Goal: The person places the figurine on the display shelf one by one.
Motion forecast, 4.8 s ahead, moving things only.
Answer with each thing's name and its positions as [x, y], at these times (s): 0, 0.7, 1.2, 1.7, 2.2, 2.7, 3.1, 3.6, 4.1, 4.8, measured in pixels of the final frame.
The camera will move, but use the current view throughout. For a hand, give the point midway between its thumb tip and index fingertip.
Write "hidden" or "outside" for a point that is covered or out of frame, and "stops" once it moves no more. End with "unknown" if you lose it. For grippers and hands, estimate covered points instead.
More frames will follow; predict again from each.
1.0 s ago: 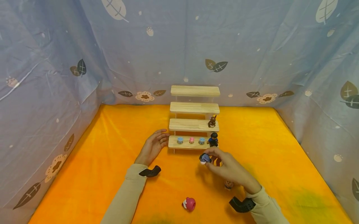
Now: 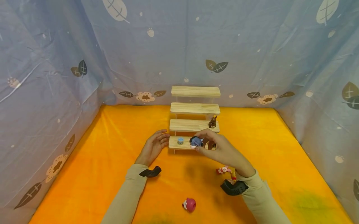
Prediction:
blue Eeyore donkey figurine: [196, 142] [196, 134] [196, 128] [200, 124] [206, 117] [213, 112] [215, 112] [212, 114] [209, 116] [205, 117]
right hand: [197, 145] [197, 136] [196, 131] [201, 126] [209, 116] [216, 108] [216, 108] [214, 112] [211, 113] [207, 116]

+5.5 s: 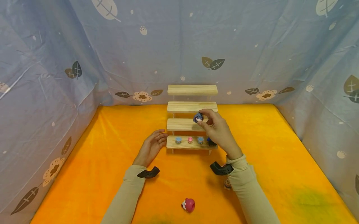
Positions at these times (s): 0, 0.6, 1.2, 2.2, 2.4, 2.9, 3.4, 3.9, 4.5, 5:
blue Eeyore donkey figurine: [199, 118] [195, 123] stops
right hand: [199, 117] [195, 123] [194, 124] [194, 124] [194, 123] [194, 123] [194, 122] [194, 123] [194, 124] [207, 116]

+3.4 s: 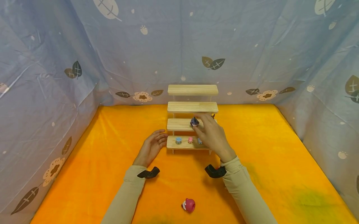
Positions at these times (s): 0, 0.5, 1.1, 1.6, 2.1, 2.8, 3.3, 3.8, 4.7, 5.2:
right hand: [195, 121] [194, 123] [194, 124] [207, 116] [210, 117] [209, 117] [206, 118] [208, 131] [227, 148] [227, 155]

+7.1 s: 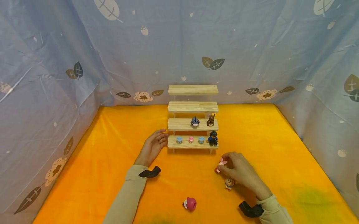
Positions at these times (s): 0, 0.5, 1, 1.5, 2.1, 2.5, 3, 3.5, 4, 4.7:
pink Piglet figurine: [220, 166] [219, 165] [219, 165] [219, 165] [216, 167] [213, 164] [210, 160] [207, 153] [201, 147] [197, 134]
right hand: [222, 164] [220, 164] [219, 163] [219, 165] [220, 165] [215, 162] [211, 157] [209, 150] [204, 142] [199, 130]

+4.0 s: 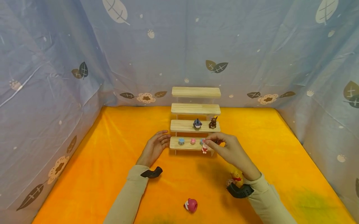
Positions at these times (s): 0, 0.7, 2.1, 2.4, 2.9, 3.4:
pink Piglet figurine: [205, 147] [201, 135] [187, 116] [184, 117] [182, 121] [182, 123]
right hand: [206, 143] [202, 131] [187, 111] [183, 113] [181, 116] [182, 117]

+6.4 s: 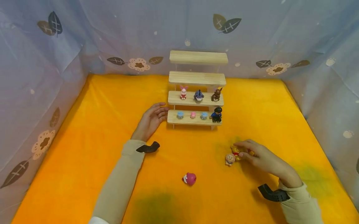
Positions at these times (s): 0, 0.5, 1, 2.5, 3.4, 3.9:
yellow and red Winnie the Pooh figurine: [236, 153] [236, 155] [238, 155] [228, 119] [227, 99] [226, 85]

